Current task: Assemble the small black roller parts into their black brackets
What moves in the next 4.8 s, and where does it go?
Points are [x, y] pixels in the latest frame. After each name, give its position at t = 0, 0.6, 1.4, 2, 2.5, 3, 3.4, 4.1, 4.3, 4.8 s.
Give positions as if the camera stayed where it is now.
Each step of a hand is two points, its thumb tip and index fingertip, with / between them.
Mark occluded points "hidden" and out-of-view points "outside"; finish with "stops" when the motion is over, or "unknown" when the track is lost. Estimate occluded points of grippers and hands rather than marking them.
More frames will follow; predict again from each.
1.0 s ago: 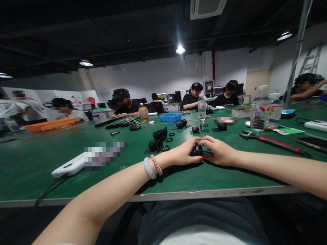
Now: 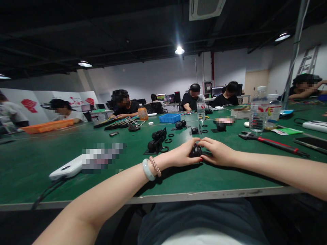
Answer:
black roller with bracket and ring nut: [196, 151] [195, 151] [194, 150] [191, 150] [193, 151] [190, 152] stops
left hand: [203, 161]/[204, 142] [201, 160]/[203, 140] [198, 160]/[198, 137] [196, 161]/[195, 137] [196, 161]/[195, 137] [192, 161]/[193, 137] [190, 161]/[191, 136] [194, 161]/[194, 138] stops
right hand: [203, 157]/[197, 148] [203, 158]/[196, 147] [202, 158]/[194, 147] [201, 159]/[193, 147] [201, 159]/[193, 148] [199, 160]/[191, 148] [197, 159]/[190, 148] stops

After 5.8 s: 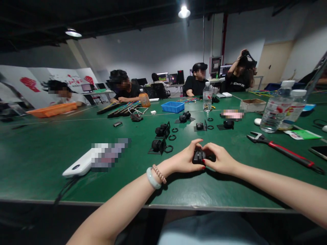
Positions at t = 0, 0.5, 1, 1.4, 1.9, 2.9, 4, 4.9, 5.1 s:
left hand: [203, 168]/[204, 142] [203, 168]/[205, 141] [188, 146]/[187, 125] [139, 136]/[123, 127] [129, 144]/[115, 133] [130, 130]/[111, 118] [205, 168]/[203, 135] [206, 167]/[205, 137] [206, 167]/[205, 137]

